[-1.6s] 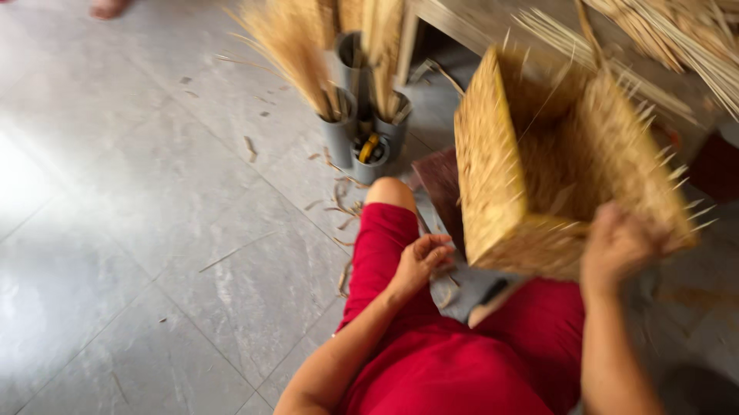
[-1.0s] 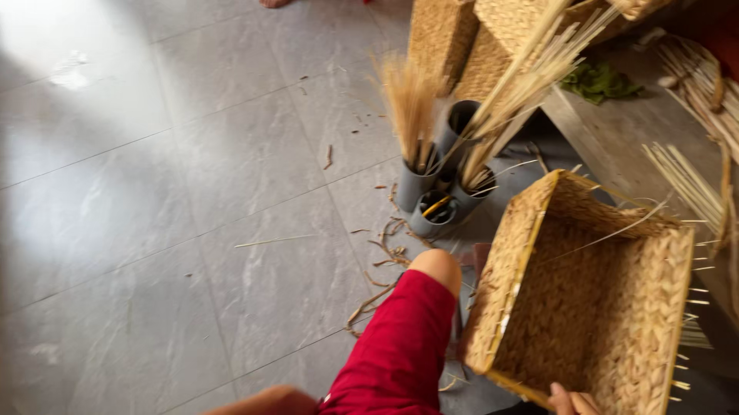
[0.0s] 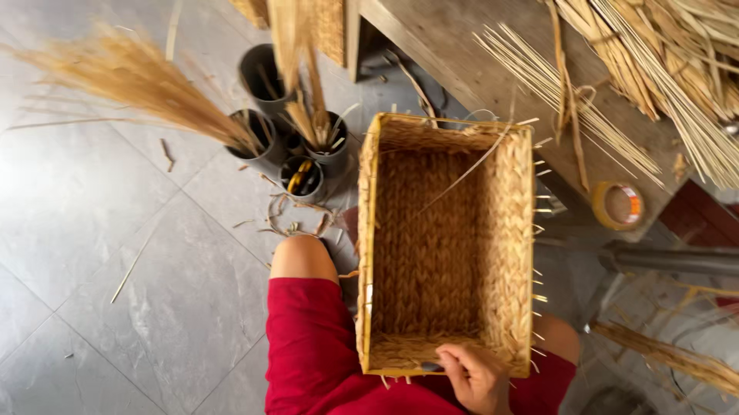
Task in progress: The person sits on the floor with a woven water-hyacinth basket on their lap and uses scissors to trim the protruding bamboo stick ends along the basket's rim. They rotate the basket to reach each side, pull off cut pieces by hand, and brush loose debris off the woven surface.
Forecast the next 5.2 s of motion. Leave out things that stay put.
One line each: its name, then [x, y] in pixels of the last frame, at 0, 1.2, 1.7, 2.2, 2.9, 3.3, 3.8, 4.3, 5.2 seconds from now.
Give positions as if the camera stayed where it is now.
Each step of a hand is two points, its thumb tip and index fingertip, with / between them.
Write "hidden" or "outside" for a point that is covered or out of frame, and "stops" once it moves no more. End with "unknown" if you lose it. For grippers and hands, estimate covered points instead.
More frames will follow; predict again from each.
woven water-hyacinth basket: [447, 246] [448, 243] [442, 247] [440, 248] [447, 252] [428, 236] [412, 233] [467, 261] [542, 319]
yellow-handled scissors: [299, 178] [299, 178] hidden hidden [317, 195] [322, 198] hidden hidden [424, 245]
dark red stool: [350, 225] [350, 225] hidden hidden hidden hidden [476, 259] [533, 305] hidden
left hand: [291, 348]/[287, 339] [323, 180]/[317, 177] [324, 164]/[318, 169] [314, 164]/[314, 159] [318, 171]/[308, 178] [348, 197]/[345, 201] [381, 191]/[398, 197] [410, 214]/[419, 217] [416, 256]/[418, 259]
right hand: [446, 346]/[445, 340] [467, 366]/[464, 359] [456, 372]/[455, 366] [444, 368]/[444, 362] [457, 372]/[462, 359] [482, 288]/[473, 282] [472, 270]/[450, 259] [507, 310]/[493, 296] outside

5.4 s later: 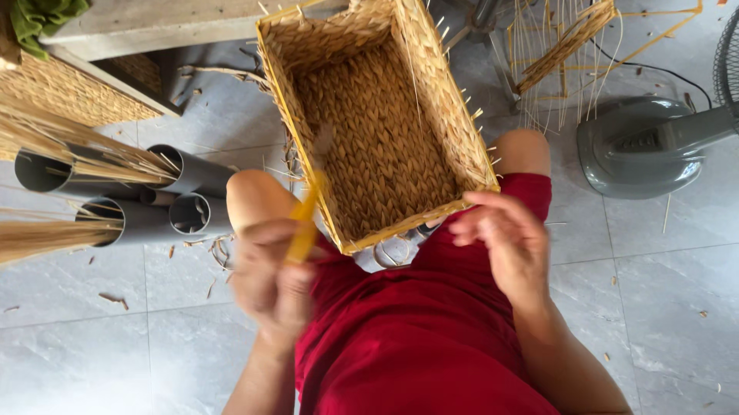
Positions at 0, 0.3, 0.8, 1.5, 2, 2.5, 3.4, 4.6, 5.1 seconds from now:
woven water-hyacinth basket: [376, 118] [376, 118] [368, 118] [395, 166] [421, 200] [415, 187] [420, 191] [415, 186] [402, 188]
yellow-handled scissors: [309, 205] [502, 236] [543, 242] [519, 259] [552, 277] [589, 318] [560, 307] [495, 221] [445, 199]
left hand: [315, 260]/[311, 245] [491, 328]/[498, 294] [371, 207]/[377, 206] [365, 198]/[378, 177] [400, 183]/[402, 149] [473, 277]/[490, 270] [499, 274]/[509, 266] [317, 153]/[310, 140] [326, 166]/[316, 148]
right hand: [491, 222]/[476, 202] [502, 257]/[489, 213] [531, 248]/[534, 211] [502, 260]/[509, 217] [534, 293]/[553, 230] [561, 339]/[583, 277] [545, 316]/[547, 275] [476, 259]/[460, 167] [436, 237]/[420, 149]

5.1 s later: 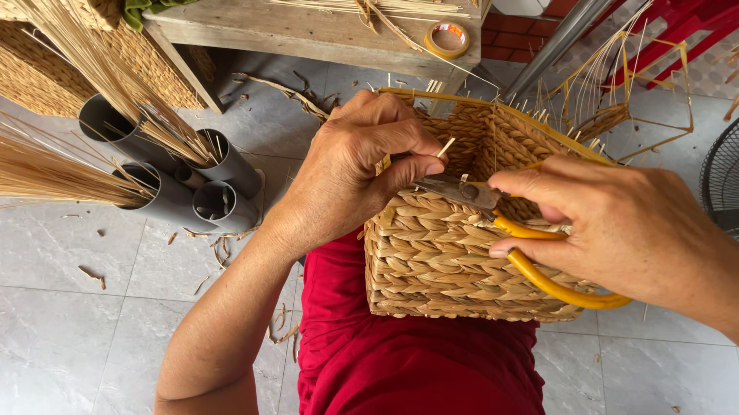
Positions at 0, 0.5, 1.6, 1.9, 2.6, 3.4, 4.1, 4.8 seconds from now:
woven water-hyacinth basket: [479, 207] [480, 205] [489, 205] [488, 205] [492, 202] stops
yellow-handled scissors: [512, 225] [510, 227] [563, 258] [558, 257] [553, 265] [485, 286] [482, 278] [570, 320]
left hand: [436, 170]/[433, 154] [437, 170]/[431, 157] [434, 192]/[433, 180] [431, 206]/[440, 189] [431, 180]/[432, 164] [420, 208]/[410, 191] [420, 200]/[400, 199] [450, 180]/[422, 185]
right hand: [498, 256]/[496, 180] [493, 262]/[496, 184] [544, 291]/[545, 217] [535, 286]/[534, 210] [540, 292]/[543, 227] [485, 308]/[471, 202] [486, 286]/[453, 187] [541, 332]/[536, 260]

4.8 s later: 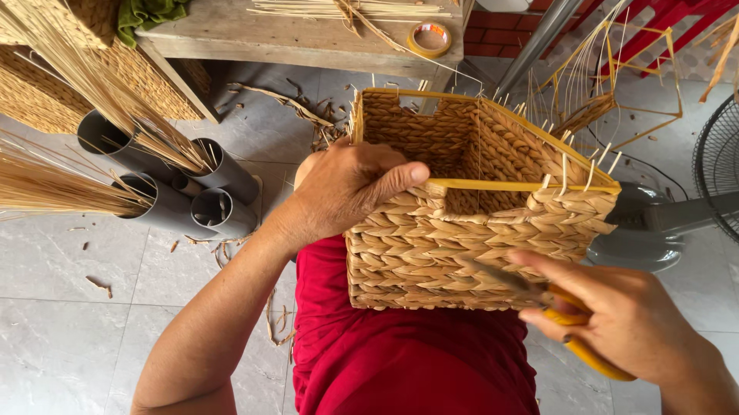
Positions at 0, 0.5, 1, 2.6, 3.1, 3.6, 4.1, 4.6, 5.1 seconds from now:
woven water-hyacinth basket: [468, 198] [470, 204] [458, 212] hidden hidden [443, 176] [462, 197] [482, 210] [469, 213]
yellow-handled scissors: [552, 309] [597, 291] [561, 294] [723, 48] [689, 74] [655, 169] [595, 262] [648, 331] [613, 287]
left hand: [419, 175]/[398, 182] [353, 165]/[348, 160] [334, 223]/[322, 223] unknown
right hand: [526, 322]/[517, 251] [570, 307]/[590, 253] [540, 310]/[562, 262] outside [722, 45]/[732, 41] [656, 164]/[662, 157] [586, 259]/[591, 242] [613, 346]/[647, 289] [596, 321]/[614, 253]

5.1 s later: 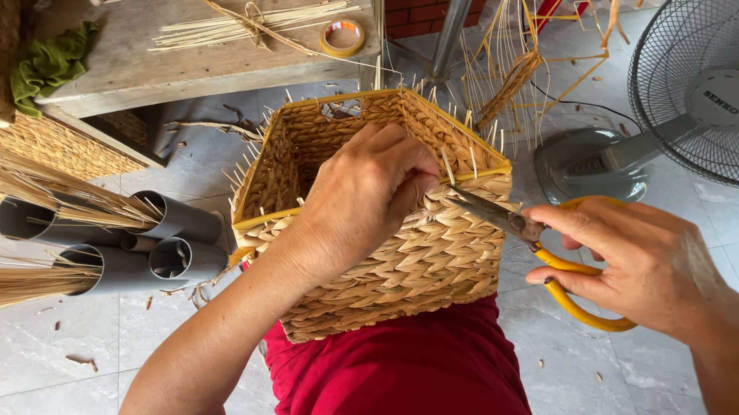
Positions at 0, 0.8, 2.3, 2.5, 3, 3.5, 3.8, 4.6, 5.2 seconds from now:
yellow-handled scissors: [543, 248] [543, 236] [589, 218] [600, 208] [569, 197] [567, 203] [564, 201] [530, 248] [482, 240]
left hand: [426, 182]/[424, 176] [434, 198]/[442, 177] [436, 165]/[425, 160] [466, 150]/[461, 144] [483, 160]/[479, 153] [488, 162]/[477, 159] [491, 164]/[479, 157] [447, 189]/[444, 182] [451, 208]/[428, 202]
right hand: [536, 285]/[535, 214] [539, 263]/[521, 198] [568, 253]/[575, 183] [580, 252]/[577, 179] [554, 241]/[537, 168] [555, 253]/[542, 179] [552, 251]/[538, 175] [519, 275]/[519, 226] [480, 268]/[466, 228]

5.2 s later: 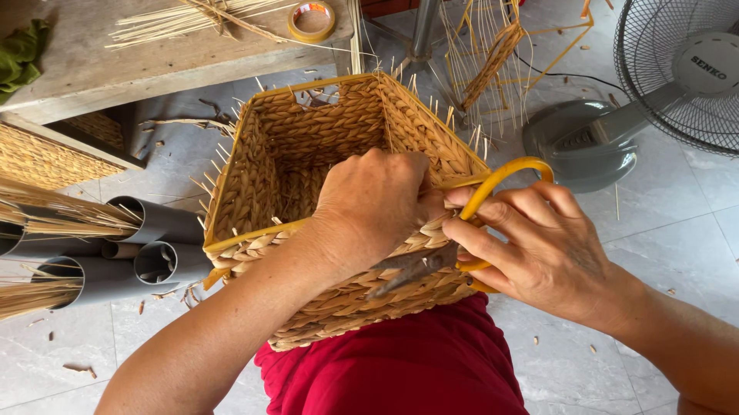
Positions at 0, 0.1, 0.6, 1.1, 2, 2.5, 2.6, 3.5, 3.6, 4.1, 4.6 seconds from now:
woven water-hyacinth basket: [349, 210] [349, 211] [349, 211] [354, 217] [353, 219] [363, 222] [357, 222] [357, 199] [348, 194] [274, 217] [361, 200]
yellow-handled scissors: [468, 236] [465, 236] [546, 234] [516, 267] [529, 233] [548, 230] [533, 246] [503, 230] [500, 231] [503, 213] [556, 161]
left hand: [434, 204]/[410, 198] [429, 198]/[406, 195] [450, 184]/[450, 177] [471, 198]/[482, 181] [488, 209]/[484, 214] [348, 65]/[359, 50] [296, 86]/[275, 70] [330, 126]/[318, 138] [357, 118]/[349, 126] [208, 170]/[226, 146] [156, 155]/[166, 150]
right hand: [468, 264]/[450, 225] [467, 258]/[449, 222] [504, 262]/[525, 212] [486, 275]/[514, 234] [486, 239]/[509, 204] [516, 241]/[530, 206] [506, 258]/[513, 223] [476, 245]/[491, 196] [472, 243]/[484, 199] [504, 218]/[492, 190] [543, 158]/[543, 123]

